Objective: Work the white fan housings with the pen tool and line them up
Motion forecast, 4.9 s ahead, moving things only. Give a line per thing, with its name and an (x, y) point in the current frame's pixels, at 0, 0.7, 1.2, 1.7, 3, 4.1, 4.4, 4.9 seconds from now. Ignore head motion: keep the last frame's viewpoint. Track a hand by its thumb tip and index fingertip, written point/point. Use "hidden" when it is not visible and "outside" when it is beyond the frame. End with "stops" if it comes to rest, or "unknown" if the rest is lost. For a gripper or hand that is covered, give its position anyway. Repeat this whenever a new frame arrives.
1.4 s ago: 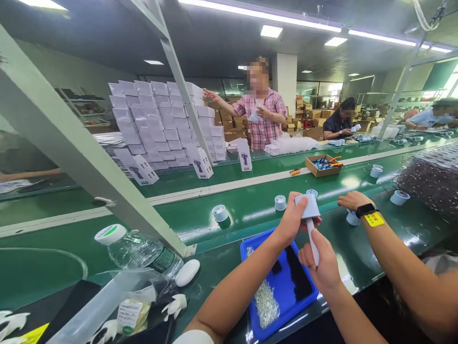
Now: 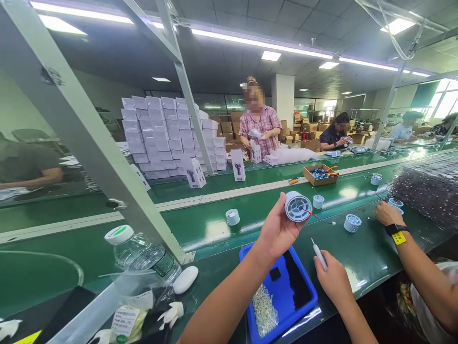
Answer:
white pen tool: (320, 256) (305, 244) (299, 245) (300, 247) (312, 226) (232, 269) (229, 272) (228, 266)
pale blue-white fan housing: (297, 206) (287, 205) (281, 202) (279, 203) (209, 281) outside outside outside
left hand: (284, 194)/(296, 198) (273, 192)/(287, 196) (263, 191)/(280, 192) (260, 189)/(278, 191) (227, 283)/(221, 280) outside outside outside
right hand: (317, 257)/(314, 259) (302, 244)/(306, 244) (287, 238)/(293, 240) (287, 240)/(291, 239) (313, 233)/(319, 232) (221, 275)/(230, 276) (219, 280)/(229, 279) (222, 262)/(226, 264)

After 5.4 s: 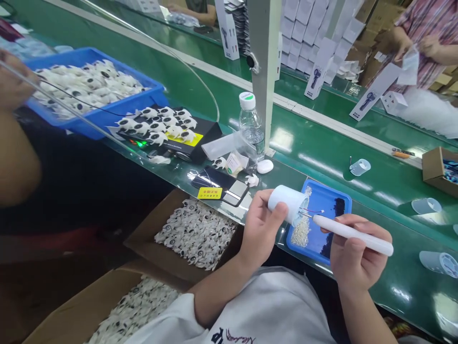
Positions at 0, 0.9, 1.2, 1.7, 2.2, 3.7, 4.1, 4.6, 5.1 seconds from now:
white pen tool: (351, 234) (322, 255) (282, 259) (317, 245) (352, 231) (399, 277) (407, 288) (387, 267) (373, 259)
pale blue-white fan housing: (288, 204) hidden hidden hidden (418, 214) (391, 212) (387, 218) (423, 235) outside
right hand: (352, 237)/(355, 231) (317, 254)/(311, 260) outside/(435, 188) (393, 166)/(379, 166) (358, 228)/(334, 218) (394, 289)/(368, 264) (394, 294)/(375, 270) (383, 261)/(380, 262) (371, 254)/(369, 254)

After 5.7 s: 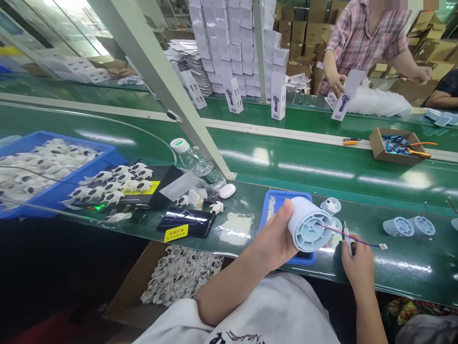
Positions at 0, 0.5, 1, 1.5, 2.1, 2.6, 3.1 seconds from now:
white pen tool: (348, 241) (347, 240) (361, 240) (326, 248) (298, 240) (314, 241) (317, 249)
pale blue-white fan housing: (310, 226) (310, 227) (236, 216) (238, 218) (238, 219) (234, 216) (234, 216)
left hand: (288, 200)/(320, 213) (290, 201)/(314, 214) (245, 215)/(236, 213) (246, 218)/(245, 218) (247, 219)/(246, 217) (254, 227)/(256, 225) (279, 244)/(283, 225)
right hand: (344, 238)/(346, 236) (344, 240)/(346, 239) (355, 246)/(355, 249) (321, 248)/(325, 247) (294, 240)/(295, 242) (311, 239)/(317, 245) (315, 247)/(320, 251)

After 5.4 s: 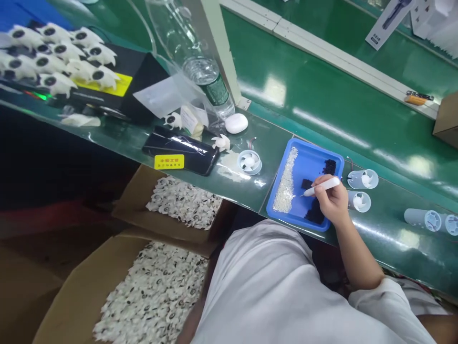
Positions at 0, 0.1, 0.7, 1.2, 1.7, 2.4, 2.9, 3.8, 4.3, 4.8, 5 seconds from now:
white pen tool: (321, 187) (320, 186) (314, 194) (327, 173) (323, 175) (364, 238) (360, 235) hidden hidden hidden hidden
pale blue-white fan housing: (250, 162) (250, 162) (250, 162) (250, 166) (249, 169) (286, 179) (286, 182) (344, 188) (383, 192) (368, 190) (371, 192)
right hand: (315, 185)/(314, 186) (312, 187)/(312, 188) (304, 193)/(307, 196) (318, 169)/(320, 174) (314, 174)/(317, 178) (337, 235)/(368, 233) (333, 228)/(361, 229) unknown

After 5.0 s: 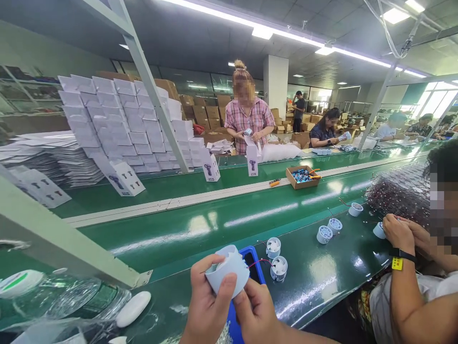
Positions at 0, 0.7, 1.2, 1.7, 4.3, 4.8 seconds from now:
white pen tool: hidden (247, 301) (276, 289) (266, 282) stops
pale blue-white fan housing: (228, 272) (226, 279) (222, 287) (279, 309) (315, 279) (315, 280)
left hand: (228, 272)/(214, 265) (228, 277)/(212, 276) (225, 274)/(215, 285) (271, 289)/(283, 305) outside/(317, 311) outside/(310, 304)
right hand: (230, 293)/(219, 310) (241, 308)/(238, 324) (278, 299)/(275, 285) (276, 327)/(280, 287) (321, 292)/(320, 270) (313, 290)/(320, 263)

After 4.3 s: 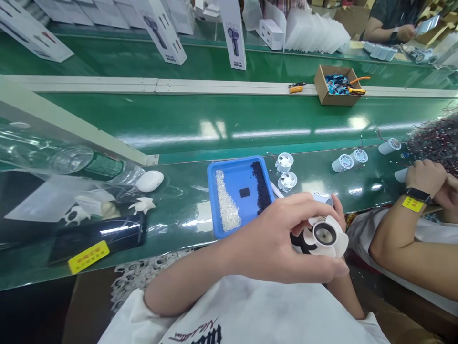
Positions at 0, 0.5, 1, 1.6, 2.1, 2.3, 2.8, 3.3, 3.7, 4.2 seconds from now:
pale blue-white fan housing: (322, 201) (323, 202) (328, 198) (341, 193) (315, 207) (302, 213) (305, 226) (307, 224) (305, 226) (303, 230)
white fan impeller: (326, 236) (318, 236) (312, 238) (281, 209) (277, 208) (262, 213) (262, 222) (264, 224) stops
left hand: (347, 272)/(342, 237) (338, 273)/(336, 230) (324, 266)/(333, 225) (295, 228)/(294, 199) (294, 228)/(289, 197) (284, 237)/(279, 200) (285, 259)/(283, 207) (290, 266)/(286, 210) (287, 271)/(284, 211) (282, 276)/(283, 211)
right hand: (327, 212)/(329, 196) (318, 208)/(333, 190) (316, 204)/(324, 190) (323, 195)/(346, 180) (288, 215)/(309, 181) (272, 227)/(293, 184) (268, 247)/(309, 191) (271, 247)/(307, 190) (269, 248)/(305, 194) (264, 252)/(303, 198)

